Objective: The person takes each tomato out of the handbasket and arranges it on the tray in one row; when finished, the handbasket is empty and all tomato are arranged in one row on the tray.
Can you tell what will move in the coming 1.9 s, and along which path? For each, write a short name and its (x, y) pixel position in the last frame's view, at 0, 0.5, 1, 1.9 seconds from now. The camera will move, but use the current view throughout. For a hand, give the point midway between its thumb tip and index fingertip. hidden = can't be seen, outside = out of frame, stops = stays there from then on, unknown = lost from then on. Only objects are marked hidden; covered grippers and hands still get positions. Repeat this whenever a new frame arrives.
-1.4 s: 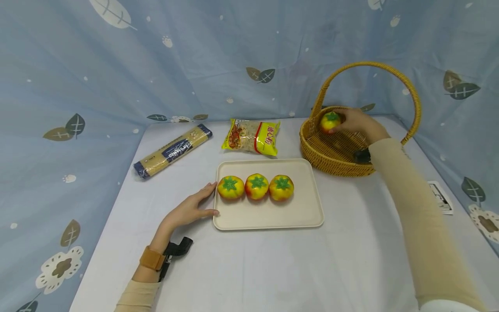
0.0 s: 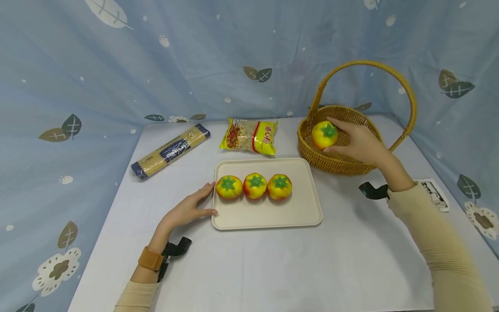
yellow-red tomato with green top: (324, 134) (315, 162) (308, 181) (304, 184)
right hand: (328, 135) (317, 164) (309, 181) (305, 186)

